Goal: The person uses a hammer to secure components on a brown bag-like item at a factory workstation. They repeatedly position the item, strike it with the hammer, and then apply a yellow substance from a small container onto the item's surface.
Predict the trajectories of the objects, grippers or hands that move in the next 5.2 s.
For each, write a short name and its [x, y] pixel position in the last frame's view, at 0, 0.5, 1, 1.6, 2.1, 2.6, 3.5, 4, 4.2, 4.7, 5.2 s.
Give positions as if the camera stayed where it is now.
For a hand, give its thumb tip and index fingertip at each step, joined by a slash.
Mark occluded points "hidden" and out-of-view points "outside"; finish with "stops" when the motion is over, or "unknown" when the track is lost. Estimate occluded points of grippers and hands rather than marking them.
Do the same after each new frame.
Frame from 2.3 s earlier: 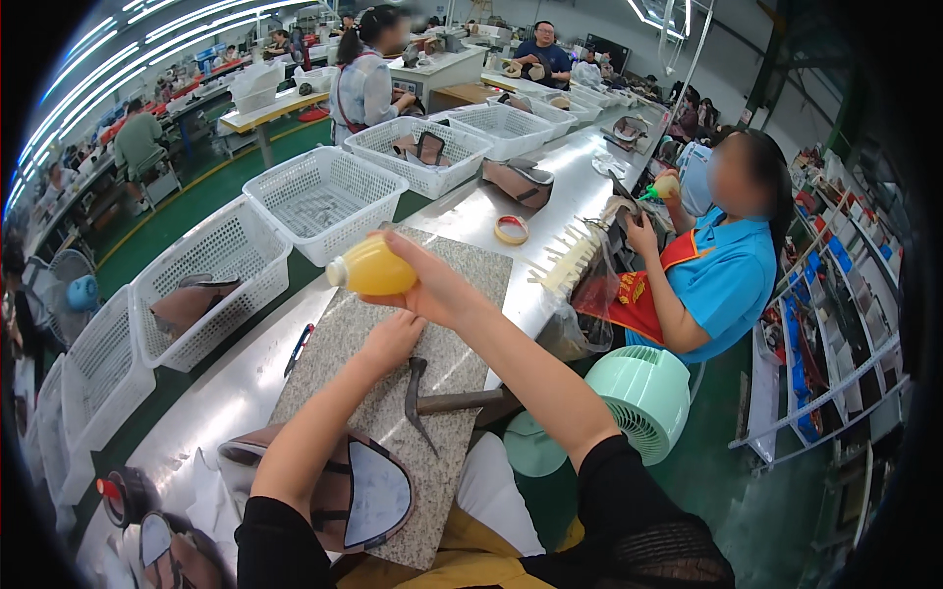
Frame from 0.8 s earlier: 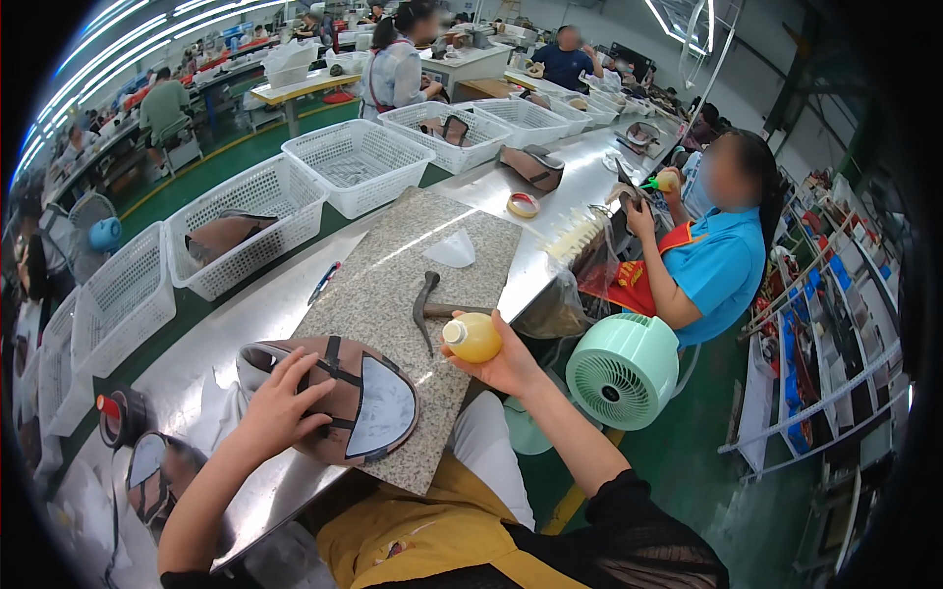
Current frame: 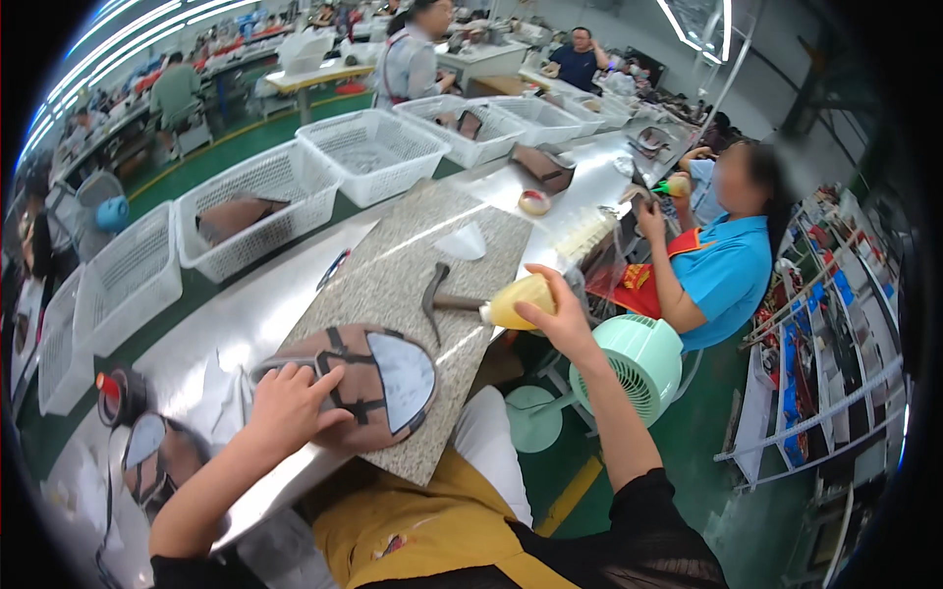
yellow glue bottle: [520, 303] [447, 204] [463, 273] [455, 318] [412, 346] [394, 342] [413, 363] [403, 317] [429, 329] [417, 355] [411, 401]
left hand: [341, 415]/[334, 373] [361, 400]/[354, 371] [365, 407]/[358, 377] [366, 401]/[359, 375] [373, 406]/[370, 374] stops
right hand: [511, 302]/[522, 265] [432, 218]/[444, 166] [453, 266]/[452, 240] [450, 324]/[453, 286] [404, 364]/[400, 312] [395, 362]/[378, 315] [407, 385]/[398, 328] [400, 336]/[386, 291] [426, 348]/[415, 300] [411, 375]/[400, 323] [411, 418]/[393, 366]

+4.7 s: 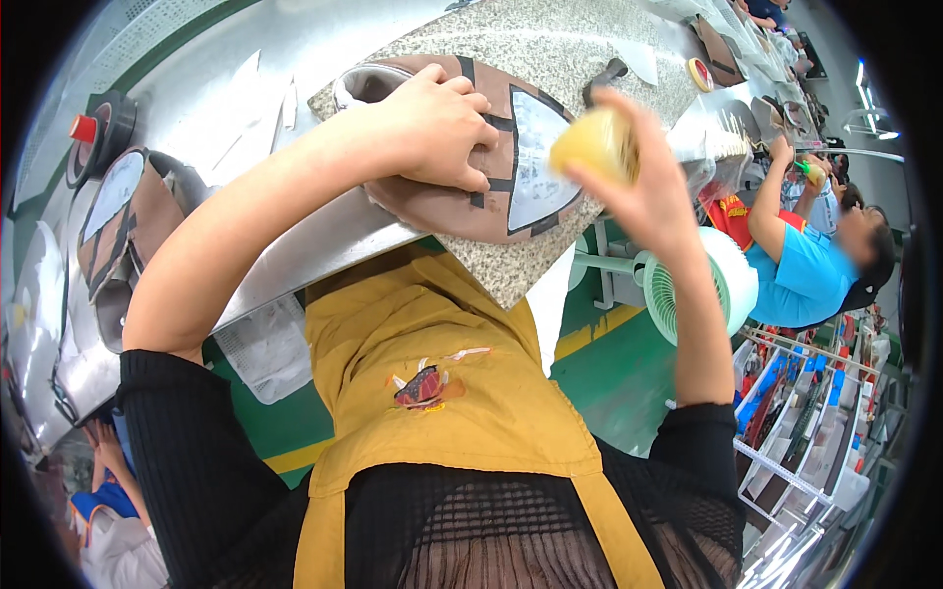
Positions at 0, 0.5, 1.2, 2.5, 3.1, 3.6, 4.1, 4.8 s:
yellow glue bottle: [594, 149] [549, 201] [597, 106] [527, 229] [866, 398] [786, 183] [568, 223] [585, 219]
right hand: [570, 169]/[591, 97] [538, 222]/[545, 143] [570, 133]/[593, 69] [505, 260]/[520, 173] [864, 435]/[883, 376] [827, 202]/[780, 140] [606, 206]/[546, 177] [626, 203]/[563, 176]

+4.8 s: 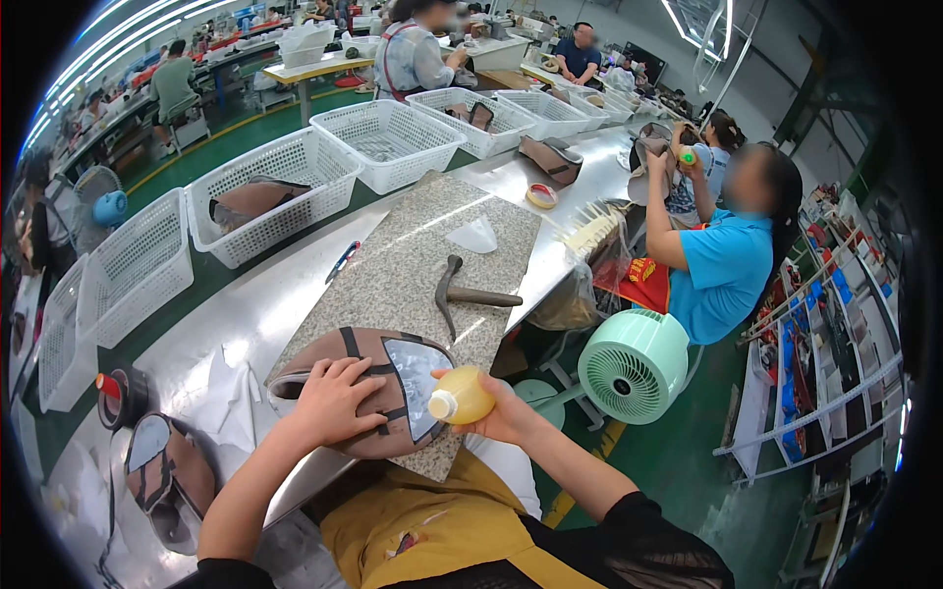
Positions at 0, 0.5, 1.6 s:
yellow glue bottle: [463, 396] [479, 367] [461, 374]
right hand: [482, 371]/[438, 374] [514, 331]/[455, 341] [479, 348]/[439, 350]

